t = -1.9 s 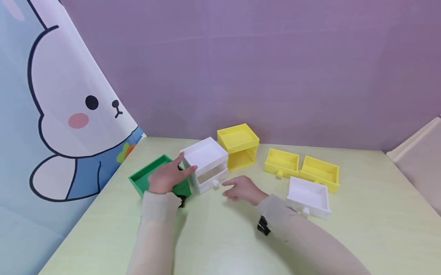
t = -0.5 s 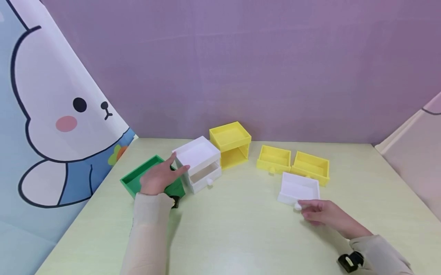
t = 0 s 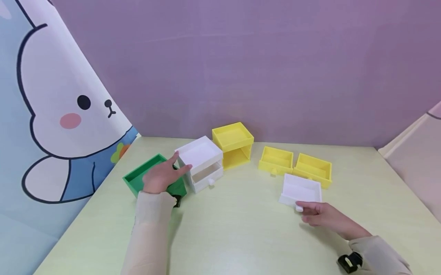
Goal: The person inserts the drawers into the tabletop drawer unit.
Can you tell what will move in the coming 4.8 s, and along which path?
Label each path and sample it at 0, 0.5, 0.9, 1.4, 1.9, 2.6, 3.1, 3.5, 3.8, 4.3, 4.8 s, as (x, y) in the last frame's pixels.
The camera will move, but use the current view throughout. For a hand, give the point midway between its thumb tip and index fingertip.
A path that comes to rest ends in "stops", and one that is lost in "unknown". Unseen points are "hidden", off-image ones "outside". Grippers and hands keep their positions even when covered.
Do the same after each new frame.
white drawer with knob: (301, 191) (302, 193) (298, 191) (285, 190) (262, 185) (227, 181) (216, 179) (215, 181) (216, 180) (217, 179) (214, 177)
right hand: (298, 212) (304, 209) (302, 208) (290, 207) (266, 202) (234, 195) (225, 195) (223, 196) (225, 195) (224, 194) (220, 190)

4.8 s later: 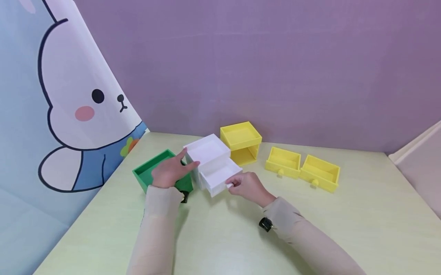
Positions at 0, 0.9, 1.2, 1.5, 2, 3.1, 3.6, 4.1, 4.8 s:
white drawer with knob: (220, 175) (220, 175) (220, 175) (218, 173) (217, 171) (213, 167) (215, 166) (215, 166) hidden
left hand: (190, 156) (190, 156) (190, 156) (190, 156) (190, 156) (190, 156) (190, 155) (210, 137) (227, 136)
right hand: (226, 188) (228, 185) (229, 184) (224, 182) (220, 176) (215, 170) (236, 170) (275, 172) (279, 175)

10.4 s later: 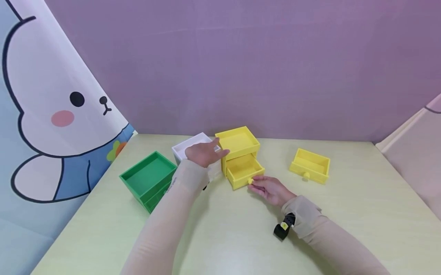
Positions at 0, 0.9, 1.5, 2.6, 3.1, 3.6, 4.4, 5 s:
yellow drawer with knob: (245, 171) (241, 168) (240, 167) stops
right hand: (250, 182) (244, 174) (242, 172) (302, 170) (317, 178) (309, 181) (303, 177) (302, 176)

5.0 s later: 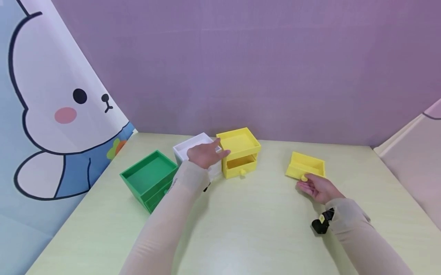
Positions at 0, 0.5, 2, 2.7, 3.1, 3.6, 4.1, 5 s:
yellow drawer with knob: (306, 167) (298, 169) (260, 173) (252, 170) stops
right hand: (301, 177) (297, 179) (266, 186) (257, 184) (256, 182) (256, 180) (256, 180) (253, 181)

